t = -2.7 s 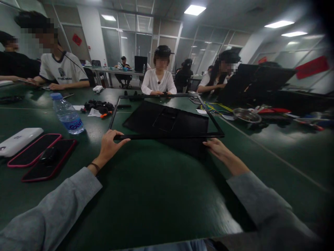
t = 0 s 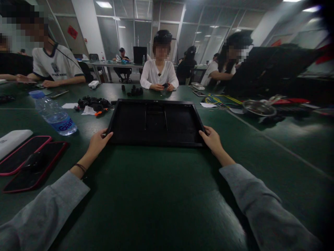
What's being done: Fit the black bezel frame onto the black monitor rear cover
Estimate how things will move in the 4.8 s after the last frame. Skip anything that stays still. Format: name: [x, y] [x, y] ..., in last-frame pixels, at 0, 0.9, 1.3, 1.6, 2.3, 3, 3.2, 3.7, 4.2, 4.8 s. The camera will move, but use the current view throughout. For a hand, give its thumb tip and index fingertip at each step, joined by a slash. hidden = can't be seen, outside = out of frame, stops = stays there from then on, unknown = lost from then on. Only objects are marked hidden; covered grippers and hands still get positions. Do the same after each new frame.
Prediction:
left hand: [112, 133]/[109, 130] [112, 133]/[110, 129] [112, 133]/[110, 129] [112, 133]/[109, 129] [112, 134]/[99, 122] [112, 134]/[110, 125] stops

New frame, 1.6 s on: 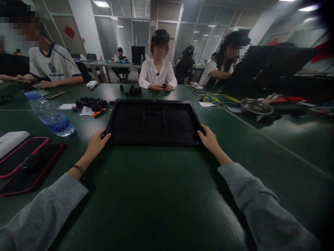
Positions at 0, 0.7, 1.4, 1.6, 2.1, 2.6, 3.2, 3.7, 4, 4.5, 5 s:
left hand: [110, 134]/[108, 129] [110, 135]/[97, 122] [110, 134]/[108, 125] [110, 134]/[108, 125] [110, 134]/[108, 125] [110, 134]/[108, 125] [109, 134]/[107, 126] stops

